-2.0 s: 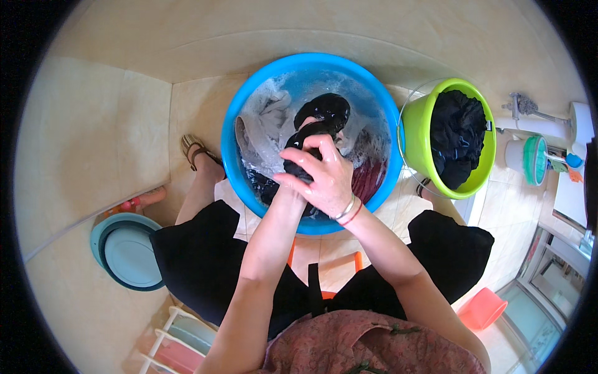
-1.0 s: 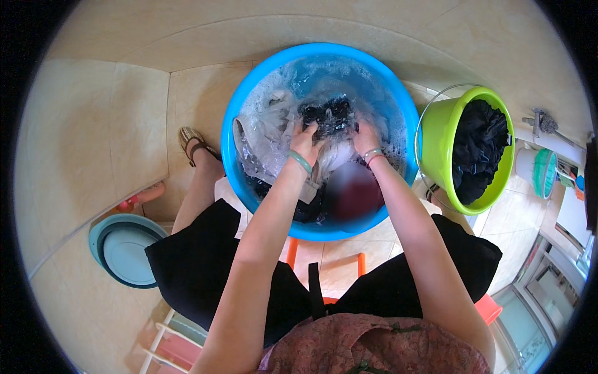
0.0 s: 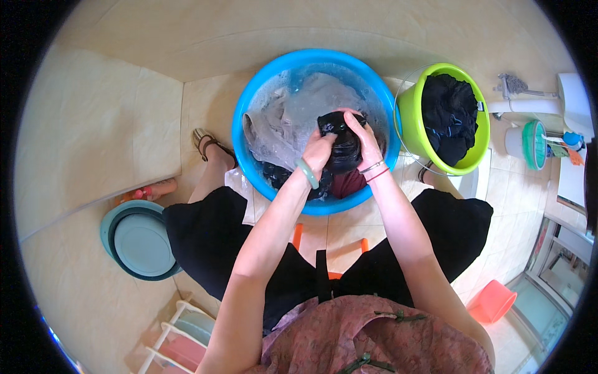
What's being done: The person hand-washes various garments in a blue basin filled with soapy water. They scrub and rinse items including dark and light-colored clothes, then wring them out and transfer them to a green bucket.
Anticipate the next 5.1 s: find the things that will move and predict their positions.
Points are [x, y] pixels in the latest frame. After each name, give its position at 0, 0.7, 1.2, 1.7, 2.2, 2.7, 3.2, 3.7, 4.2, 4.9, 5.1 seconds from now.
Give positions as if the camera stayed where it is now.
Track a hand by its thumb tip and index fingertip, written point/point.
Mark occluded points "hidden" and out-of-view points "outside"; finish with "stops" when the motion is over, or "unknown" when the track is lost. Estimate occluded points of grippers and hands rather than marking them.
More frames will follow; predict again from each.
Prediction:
black garment: [343, 140] [338, 142] [343, 136] [321, 136] [418, 112] [447, 110] [450, 114] stops
pale lavender garment with drawstring: [294, 114] [294, 114] [294, 114] [294, 114] [294, 114] [302, 117] [315, 111] [323, 119] [312, 115] [362, 107] [388, 107]
left hand: [335, 134]/[340, 125] [327, 123]/[322, 111] [329, 126]/[331, 123] [301, 117]/[301, 113] [420, 128]/[405, 84] [340, 158]/[330, 120] [313, 140]/[313, 137] [275, 134]/[264, 134] [313, 150]/[300, 141] [322, 134]/[313, 86] [333, 135]/[335, 102]
right hand: [348, 115]/[343, 110] [346, 127]/[349, 125] [359, 113]/[346, 116] [344, 115]/[330, 114] [443, 118]/[447, 105] [431, 122]/[457, 110] [343, 134]/[322, 138] [357, 114]/[378, 102] [329, 138]/[331, 125] [399, 90]/[400, 67] [464, 92]/[478, 66]

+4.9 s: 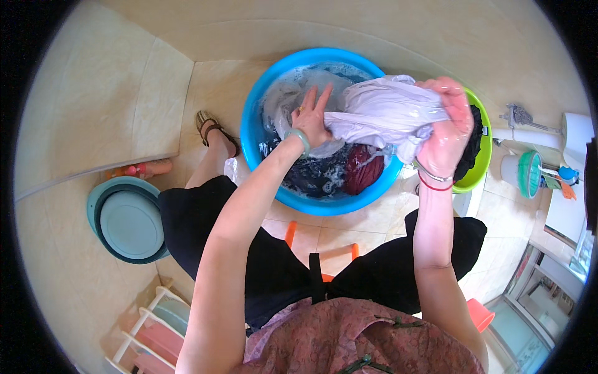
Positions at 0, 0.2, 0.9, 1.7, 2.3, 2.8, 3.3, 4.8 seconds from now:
pale lavender garment with drawstring: [381, 114] [412, 122] [358, 124] [363, 114] [349, 141] [337, 156] [351, 169] [352, 183]
left hand: [330, 135]/[330, 85] [342, 138]/[348, 105] [376, 87]/[367, 71] [293, 121]/[304, 116] [310, 117]/[355, 111] [323, 133]/[346, 130] [350, 143]/[372, 149] [362, 144]/[378, 147]
right hand: [426, 105]/[433, 84] [490, 119]/[507, 100] [340, 150]/[381, 110] [414, 102]/[402, 86] [385, 148]/[378, 137] [403, 178]/[391, 131] [356, 132]/[365, 101] [403, 124]/[363, 99]

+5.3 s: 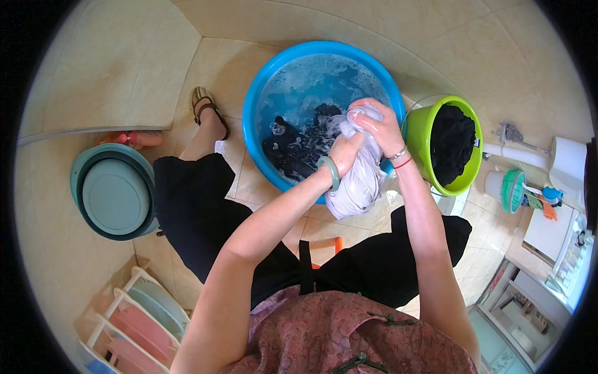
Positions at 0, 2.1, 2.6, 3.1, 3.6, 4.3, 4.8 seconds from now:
pale lavender garment with drawstring: [358, 166] [357, 143] [366, 131] [388, 182] [373, 197] [354, 121] [457, 154]
left hand: [361, 134]/[365, 138] [345, 107]/[356, 113] [390, 152]/[377, 103] [391, 191]/[407, 164] [371, 198]/[390, 181] [349, 88]/[354, 89] [466, 157]/[440, 134]
right hand: [354, 118]/[351, 107] [401, 134]/[388, 109] [393, 118]/[372, 111] [361, 112]/[347, 112] [337, 129]/[330, 134] [367, 152]/[387, 121] [477, 163]/[487, 163]

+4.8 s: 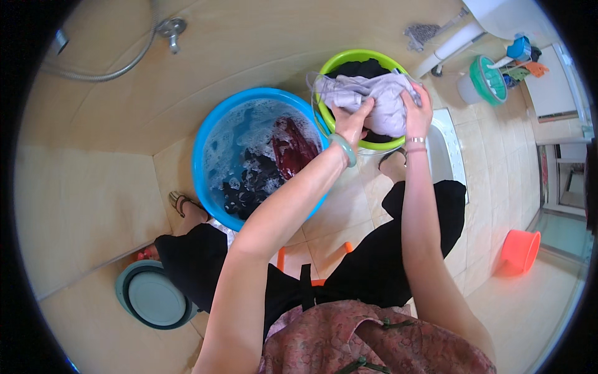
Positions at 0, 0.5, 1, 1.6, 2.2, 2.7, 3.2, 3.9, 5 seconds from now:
pale lavender garment with drawstring: [374, 101] [361, 113] [357, 117] [369, 115] stops
dark navy garment with white trim: [252, 184] [252, 184] [252, 184] [257, 189] [254, 177] [249, 170] [270, 175] [265, 183] [255, 186]
left hand: [371, 101]/[345, 99] [351, 122]/[349, 103] [330, 153]/[326, 133] [271, 207]/[251, 183] [234, 171]/[260, 167] [244, 175]/[258, 167] [255, 170]/[255, 175] [248, 179]/[249, 182] [236, 183]/[246, 178]
right hand: [398, 93]/[412, 82] [355, 103]/[376, 86] [365, 103]/[378, 86] [281, 199]/[265, 177] [252, 186]/[262, 192] [222, 202]/[234, 190] [285, 149]/[294, 146] [271, 172]/[272, 165] [256, 166]/[261, 167]

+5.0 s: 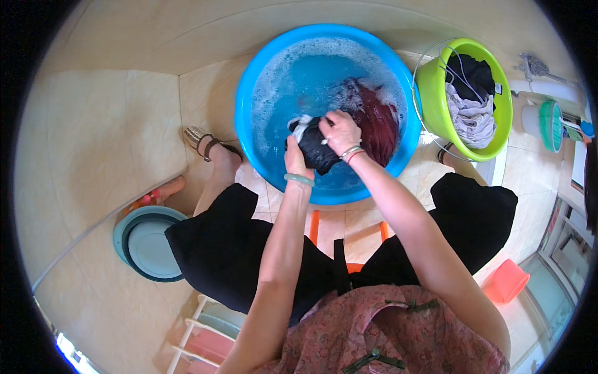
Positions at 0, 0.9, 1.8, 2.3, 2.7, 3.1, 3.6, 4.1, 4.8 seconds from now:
dark navy garment with white trim: [316, 143] [324, 141] [351, 154] [358, 152] [349, 159] [345, 141] [344, 145] [347, 138] [353, 153]
left hand: [292, 133]/[302, 128] [296, 124]/[317, 121] [317, 139]/[332, 132] [335, 142]/[350, 138] [349, 146]/[334, 100] [307, 134]/[316, 119] [340, 135]/[324, 124] [365, 155]/[362, 152] [357, 168]/[365, 168]
right hand: [323, 119]/[327, 121] [328, 154]/[332, 134] [379, 144]/[385, 132] [392, 127]/[361, 113] [356, 150]/[347, 122] [352, 126]/[361, 113] [371, 127]/[363, 122] [351, 121]/[333, 121] [338, 119]/[319, 123]

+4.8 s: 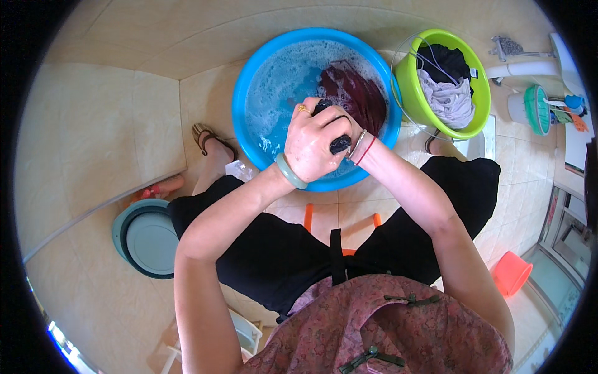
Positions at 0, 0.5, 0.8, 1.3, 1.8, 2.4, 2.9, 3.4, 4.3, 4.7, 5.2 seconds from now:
dark navy garment with white trim: [333, 129] [316, 122] [348, 105] [447, 66] [429, 62] [435, 65] stops
maroon garment: [356, 95] [356, 95] [356, 95] [356, 95] [356, 95] [345, 84] [330, 98] [347, 77] [335, 100] [342, 99] [338, 104]
left hand: [336, 138]/[341, 134] [288, 95]/[301, 99] [302, 91]/[334, 97] [433, 57]/[412, 51] [426, 95]/[417, 76] [329, 110]/[321, 94] [318, 123]/[317, 107] [305, 90]/[332, 93] [302, 107]/[314, 99] [308, 111]/[296, 110] [319, 125]/[312, 103]
right hand: [319, 103]/[303, 107] [333, 108]/[338, 90] [385, 68]/[368, 63] [470, 54]/[488, 58] [422, 61]/[431, 43] [346, 128]/[341, 99] [335, 126]/[333, 108] [335, 101]/[330, 88] [312, 98]/[320, 104] [353, 83]/[359, 86] [339, 120]/[332, 103]

